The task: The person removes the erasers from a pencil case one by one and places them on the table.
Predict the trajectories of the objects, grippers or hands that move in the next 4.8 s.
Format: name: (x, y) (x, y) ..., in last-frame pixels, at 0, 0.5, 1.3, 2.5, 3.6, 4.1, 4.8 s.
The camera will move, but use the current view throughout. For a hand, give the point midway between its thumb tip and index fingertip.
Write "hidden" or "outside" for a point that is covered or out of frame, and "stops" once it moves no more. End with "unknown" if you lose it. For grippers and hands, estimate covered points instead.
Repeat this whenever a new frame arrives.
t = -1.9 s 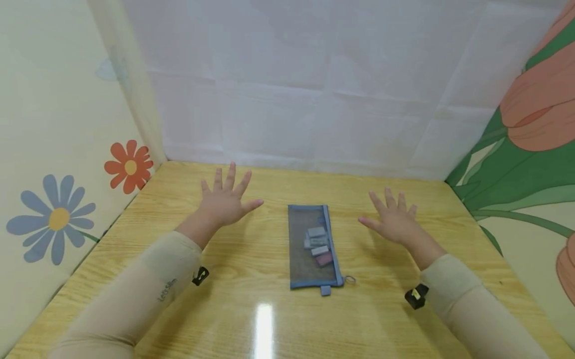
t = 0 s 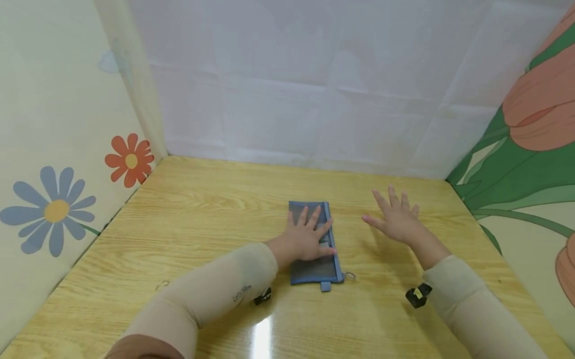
blue mesh pencil case: (314, 243) (314, 242) hidden hidden hidden (287, 237) hidden

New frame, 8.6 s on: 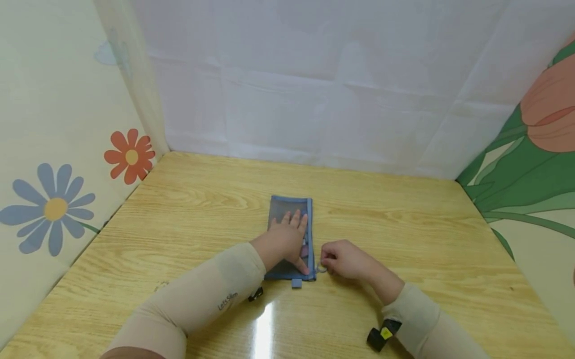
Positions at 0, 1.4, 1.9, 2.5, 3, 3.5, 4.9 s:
right hand: (313, 264) (318, 267) (316, 257) (314, 245) (313, 233) (311, 228) (312, 203)

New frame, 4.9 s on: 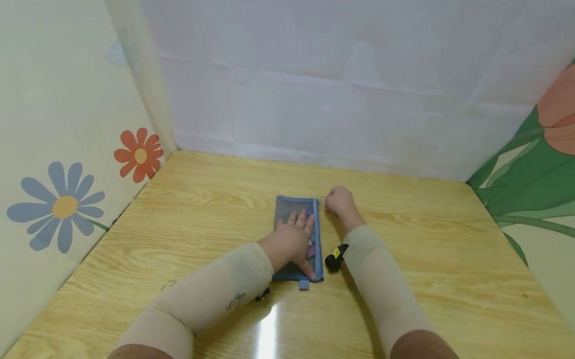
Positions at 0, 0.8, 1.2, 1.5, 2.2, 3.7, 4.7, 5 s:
right hand: (319, 204) (319, 203) (326, 202) (323, 210) (313, 233) (297, 226) (303, 223) (305, 224)

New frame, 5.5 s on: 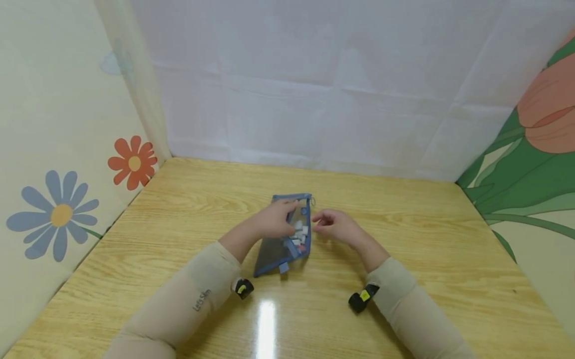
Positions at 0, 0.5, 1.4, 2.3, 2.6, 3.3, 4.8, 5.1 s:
pale blue-white eraser: (298, 225) (298, 225) (298, 225) (298, 225) (306, 225) (306, 227) (327, 211) (343, 206)
right hand: (303, 225) (307, 226) (311, 225) (300, 225) (300, 227) (300, 227) (322, 213) (338, 208)

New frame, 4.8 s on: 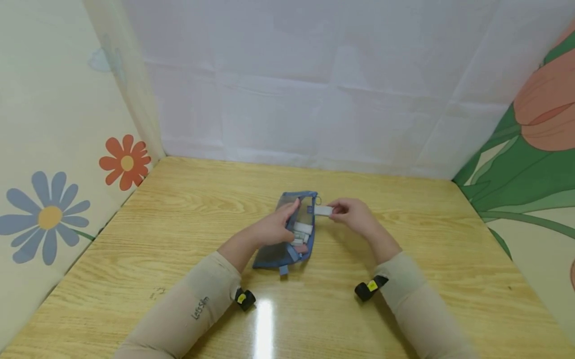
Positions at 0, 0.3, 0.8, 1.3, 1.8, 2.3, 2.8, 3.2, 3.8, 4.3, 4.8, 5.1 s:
pale blue-white eraser: (323, 210) (340, 205) (352, 210) stops
right hand: (318, 212) (335, 207) (348, 213) (349, 214) (348, 214) (344, 205) (319, 211) (307, 220) (295, 229) stops

